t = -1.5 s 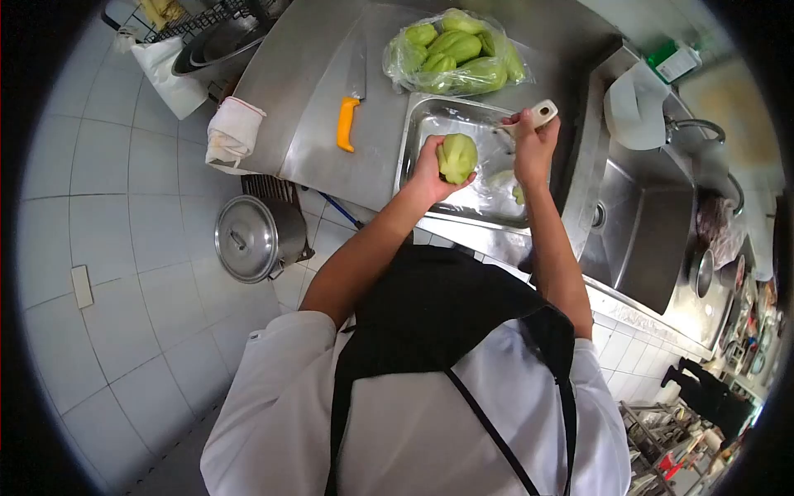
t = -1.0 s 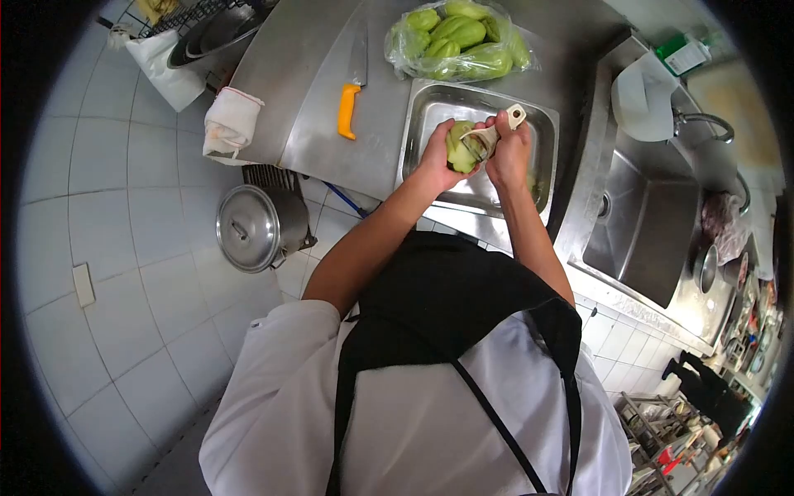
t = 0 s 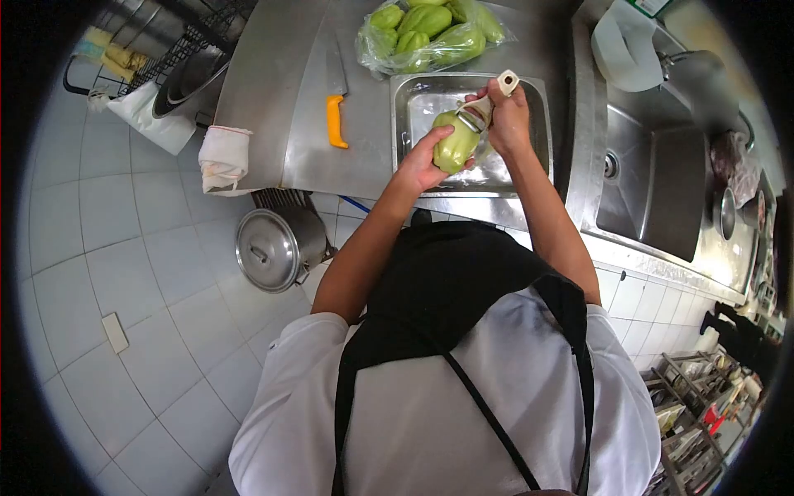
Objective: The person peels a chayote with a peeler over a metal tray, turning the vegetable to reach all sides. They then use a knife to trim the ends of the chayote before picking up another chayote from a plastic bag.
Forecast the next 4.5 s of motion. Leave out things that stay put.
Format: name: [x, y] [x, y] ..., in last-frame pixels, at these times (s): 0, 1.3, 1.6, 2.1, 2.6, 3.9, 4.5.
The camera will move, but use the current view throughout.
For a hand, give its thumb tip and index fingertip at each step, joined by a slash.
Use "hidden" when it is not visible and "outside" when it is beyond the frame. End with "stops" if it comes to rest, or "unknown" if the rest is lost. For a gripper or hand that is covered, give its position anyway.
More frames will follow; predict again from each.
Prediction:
white vegetable peeler: [486, 103] [511, 113] [519, 104] [484, 118] [477, 115] [488, 97] [480, 104]
left hand: [450, 127]/[462, 124] [449, 125]/[422, 102] [448, 119]/[425, 105] [439, 114]/[464, 114] [435, 116]/[462, 113] [436, 123]/[462, 123] [431, 118]/[460, 115]
right hand: [491, 80]/[493, 83] [505, 99]/[514, 98] [513, 100]/[525, 95] [490, 95]/[491, 97] [478, 94]/[480, 96] [487, 82]/[497, 84] [479, 85]/[485, 85]

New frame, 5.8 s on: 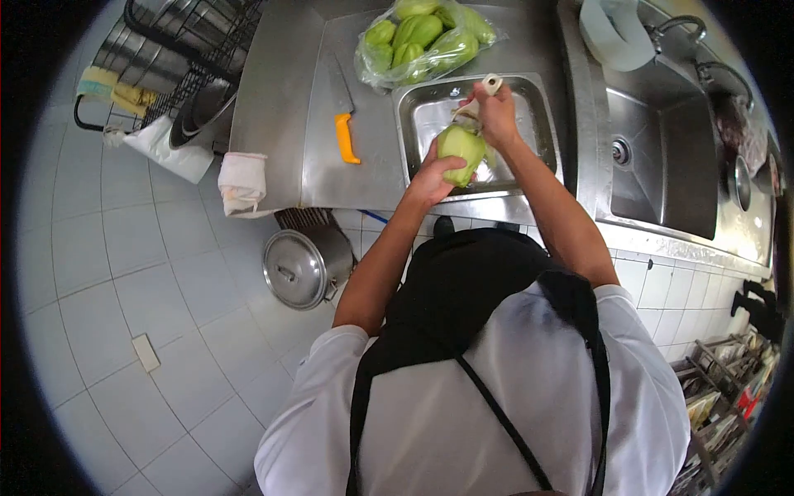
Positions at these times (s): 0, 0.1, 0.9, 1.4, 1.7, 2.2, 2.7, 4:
pale green chayote: [460, 154] [457, 153] [459, 152] [451, 143] [449, 133] [453, 142] [442, 148] [314, 159]
white vegetable peeler: [476, 102] [479, 102] [493, 97] [491, 103] [478, 117] [481, 110] [489, 111] [498, 127]
orange-handled knife: [342, 110] [342, 110] [342, 110] [342, 110] [342, 110] [342, 110] [342, 110] [350, 91]
left hand: [464, 162]/[457, 131] [460, 165]/[453, 131] [459, 153]/[453, 129] [436, 131]/[457, 125] [426, 118]/[453, 112] [430, 126]/[455, 119] [414, 129]/[441, 124] [291, 164]/[309, 143]
right hand: [473, 85]/[478, 85] [476, 84]/[483, 86] [488, 83]/[498, 83] [489, 82]/[496, 83] [477, 95]/[483, 94] [478, 92]/[487, 92] [488, 100]/[496, 76] [358, 118]/[367, 98]

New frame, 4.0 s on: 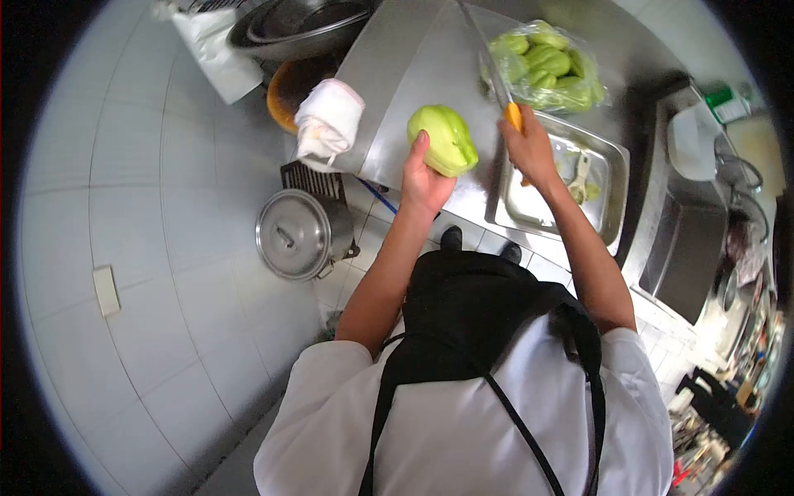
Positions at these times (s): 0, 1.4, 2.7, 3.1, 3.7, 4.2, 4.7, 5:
pale green chayote: [443, 139] [576, 157] [554, 169] [574, 171] [578, 175] [567, 178] [567, 178] [572, 173]
orange-handled knife: [501, 89] [612, 235] [619, 247] [629, 264] [629, 264] [610, 248] [619, 237] [627, 264]
left hand: [420, 132]/[437, 117] [576, 158]/[567, 133] [554, 159]/[546, 148] [576, 166]/[568, 148] [582, 170]/[572, 152] [574, 175]/[553, 156] [579, 176]/[544, 154] [573, 167]/[566, 151]
right hand: [506, 121]/[514, 106] [626, 282]/[630, 263] [623, 288]/[630, 277] [632, 301]/[638, 292] [631, 298]/[638, 289] [616, 290]/[623, 281] [627, 276]/[630, 268] [629, 295]/[635, 289]

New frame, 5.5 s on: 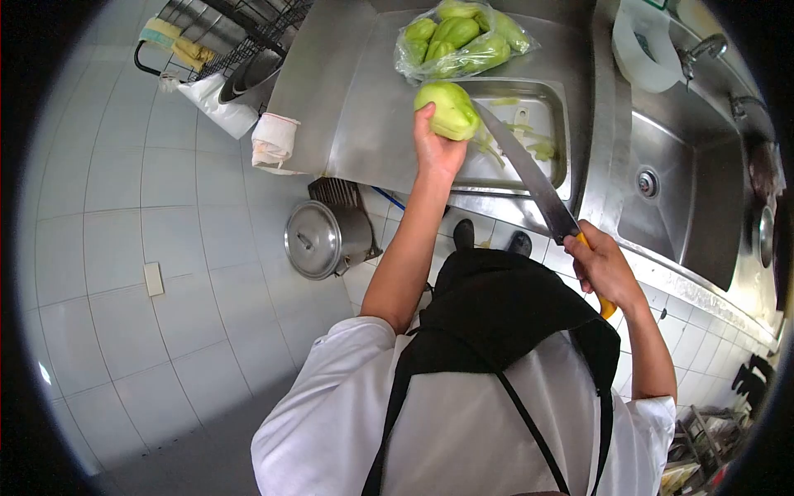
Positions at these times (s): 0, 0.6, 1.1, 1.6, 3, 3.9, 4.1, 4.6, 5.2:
pale green chayote: [447, 110] [455, 112] [453, 110] [449, 107] hidden [437, 88] [436, 87] [439, 96] [447, 108]
orange-handled knife: [550, 207] [547, 204] [540, 194] [535, 188] [537, 187] [511, 166] [504, 165] [513, 178] [510, 180]
right hand: [568, 236]/[572, 252] [562, 231]/[566, 246] [550, 215]/[553, 228] [547, 214]/[555, 223] [548, 204]/[556, 215] [525, 194]/[534, 209] [518, 197]/[531, 204] [528, 211]/[532, 212] [523, 214]/[535, 216]

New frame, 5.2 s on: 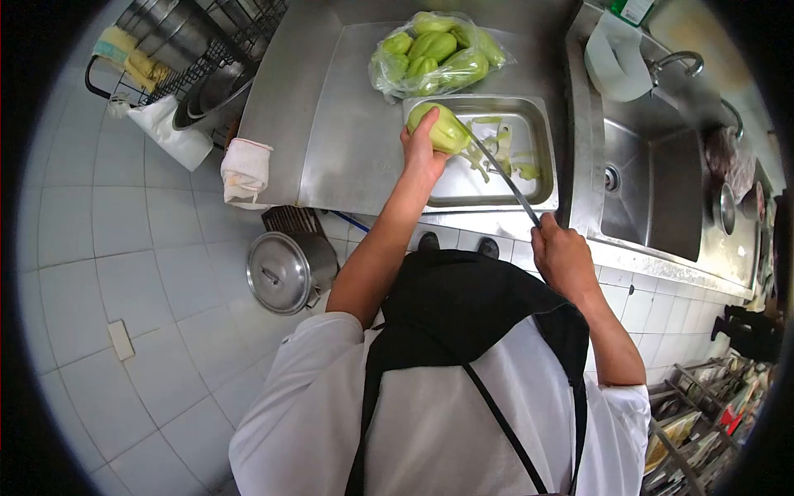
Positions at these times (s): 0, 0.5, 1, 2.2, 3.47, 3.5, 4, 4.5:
pale green chayote: [440, 128] [459, 139] [477, 144] [461, 136] [455, 131] stops
orange-handled knife: [522, 201] [527, 206] [540, 205] [534, 200] [527, 206] stops
left hand: [436, 112]/[420, 115] [457, 121]/[439, 121] [481, 144]/[473, 102] [445, 116]/[466, 123] [435, 117]/[447, 115] [435, 117]/[446, 115] [438, 120]/[444, 120] [438, 120]/[443, 120]

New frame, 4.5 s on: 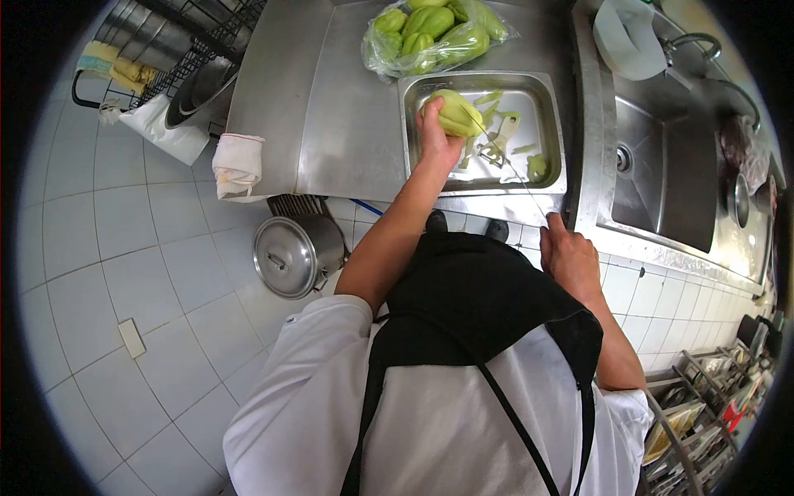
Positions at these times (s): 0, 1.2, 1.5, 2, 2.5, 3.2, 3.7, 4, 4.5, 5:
orange-handled knife: [533, 198] [525, 194] [525, 195] [525, 197] [529, 195] [544, 172] [457, 128] [363, 100] [350, 121] [350, 121]
left hand: [435, 100]/[442, 99] [430, 97]/[445, 94] [437, 99]/[450, 96] [437, 95]/[452, 92] [440, 92]/[454, 93] [466, 135]/[440, 100] [471, 138]/[462, 108] [471, 153]/[436, 109] [463, 144]/[460, 109] [434, 106]/[453, 104]
right hand: [545, 233]/[554, 230] [538, 228]/[544, 243] [538, 229]/[539, 241] [535, 222]/[537, 228] [539, 218]/[543, 227] [562, 207]/[567, 198] [437, 150]/[441, 125] [346, 129]/[355, 108] [409, 101]/[406, 87] [500, 129]/[521, 131]

